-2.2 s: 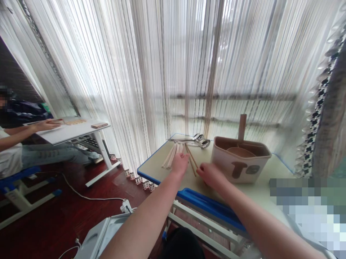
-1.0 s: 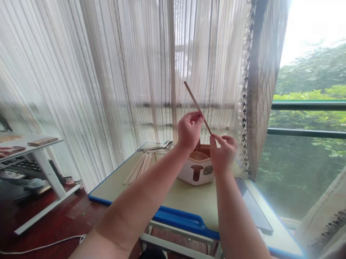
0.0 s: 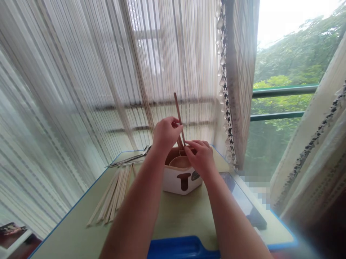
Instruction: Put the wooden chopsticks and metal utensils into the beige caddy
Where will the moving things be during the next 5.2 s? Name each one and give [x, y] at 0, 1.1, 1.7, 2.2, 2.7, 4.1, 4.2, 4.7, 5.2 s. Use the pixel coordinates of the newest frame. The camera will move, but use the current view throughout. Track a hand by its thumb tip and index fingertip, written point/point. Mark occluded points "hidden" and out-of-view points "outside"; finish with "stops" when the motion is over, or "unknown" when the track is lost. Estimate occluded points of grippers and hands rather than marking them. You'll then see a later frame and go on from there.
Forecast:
brown wooden chopstick: [180, 121] [177, 126] [178, 128] [179, 137] stops
brown wooden chopstick: [134, 173] [134, 173] [134, 173] [134, 173] [134, 173] [134, 173] [134, 173] [134, 173] [144, 181]
left hand: [183, 125]/[181, 123] [177, 122]/[177, 121] [180, 125]/[178, 125] [176, 120]/[174, 119] [174, 130]/[171, 126] [134, 139]/[124, 132] [122, 158]/[116, 154] [107, 188]/[108, 184] [113, 187]/[116, 183]
right hand: [187, 147]/[185, 142] [187, 149]/[183, 149] [187, 149]/[185, 147] [187, 149]/[184, 147] [188, 149]/[185, 146] [182, 165]/[178, 158] [173, 173]/[169, 167] [137, 211]/[137, 206] [152, 200]/[157, 202]

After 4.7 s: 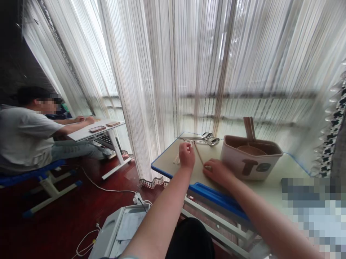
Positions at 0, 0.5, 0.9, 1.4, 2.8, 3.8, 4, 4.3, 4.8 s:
brown wooden chopstick: [199, 155] [203, 156] [204, 154] [198, 151] [273, 104] [257, 116] [257, 117] [257, 122] [259, 129]
left hand: [188, 147]/[190, 145] [191, 148]/[193, 147] [193, 148]/[194, 147] [193, 145]/[192, 145] [279, 104]/[277, 101] [260, 117]/[256, 115] [260, 117]/[257, 116] [263, 119]/[260, 119] [263, 120]/[258, 118]
right hand: [204, 169]/[203, 167] [213, 169]/[216, 172] [216, 166]/[219, 173] [214, 170]/[214, 173] [277, 145]/[272, 137] [263, 145]/[259, 139] stops

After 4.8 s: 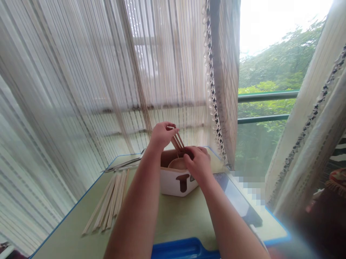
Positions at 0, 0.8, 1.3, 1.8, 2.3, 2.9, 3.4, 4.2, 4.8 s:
left hand: [179, 129]/[177, 127] [176, 126]/[176, 127] [177, 127]/[176, 125] [177, 132]/[176, 129] [179, 131]/[176, 128] [181, 130]/[177, 129] [179, 129]/[177, 126] [174, 121]/[169, 118] [115, 188]/[114, 181]
right hand: [187, 154]/[184, 148] [187, 154]/[184, 150] [187, 154]/[184, 148] [187, 154]/[184, 149] [187, 154]/[184, 148] [188, 154]/[185, 148] [188, 154]/[185, 148] [185, 153]/[181, 153] [150, 197]/[142, 193]

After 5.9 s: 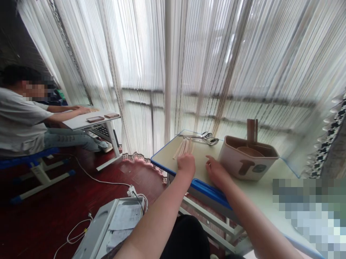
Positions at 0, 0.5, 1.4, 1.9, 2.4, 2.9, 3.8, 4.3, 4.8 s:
light brown wooden chopstick: hidden [187, 144] [195, 135] [213, 142] [211, 157] [231, 160] [197, 154] [240, 118] [277, 108]
left hand: [188, 158]/[189, 158] [188, 156]/[188, 155] [185, 151]/[187, 148] [194, 152]/[196, 151] [201, 158]/[204, 157] [203, 159]/[205, 158] [198, 152]/[197, 156] [243, 117]/[244, 118] [283, 107]/[286, 105]
right hand: [207, 164]/[205, 156] [207, 164]/[205, 158] [209, 162]/[206, 162] [211, 160]/[208, 159] [217, 162]/[215, 157] [227, 161]/[226, 158] [210, 163]/[208, 166] [247, 143]/[242, 143] [275, 133]/[270, 130]

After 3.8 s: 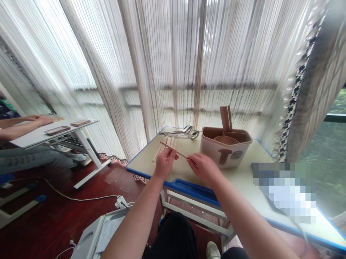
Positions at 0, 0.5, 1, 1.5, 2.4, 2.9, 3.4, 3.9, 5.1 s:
light brown wooden chopstick: [175, 151] [209, 106] [243, 90] [256, 98] [235, 109] [237, 118] stops
left hand: [175, 150]/[176, 154] [211, 104]/[213, 106] [248, 88]/[250, 85] [261, 95]/[265, 93] [238, 105]/[236, 103] [238, 105]/[236, 96] [237, 103]/[237, 104] [238, 104]/[239, 103] [236, 110]/[232, 104]
right hand: [189, 159]/[188, 162] [219, 132]/[216, 133] [246, 117]/[241, 115] [247, 118]/[243, 117] [242, 128]/[237, 125] [243, 128]/[238, 125] [242, 128]/[236, 126] stops

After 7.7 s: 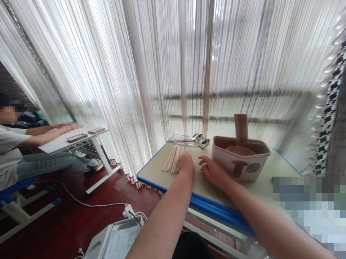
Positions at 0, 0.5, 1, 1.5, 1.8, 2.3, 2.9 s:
pale disposable chopsticks: hidden [194, 144] [200, 138] [218, 147] [229, 144] [234, 144] [244, 144]
right hand: [204, 167]/[198, 159] [203, 160]/[200, 156] [216, 149]/[212, 149] [220, 146]/[217, 146] [234, 143]/[232, 142] [245, 137]/[242, 139] [259, 135]/[253, 139]

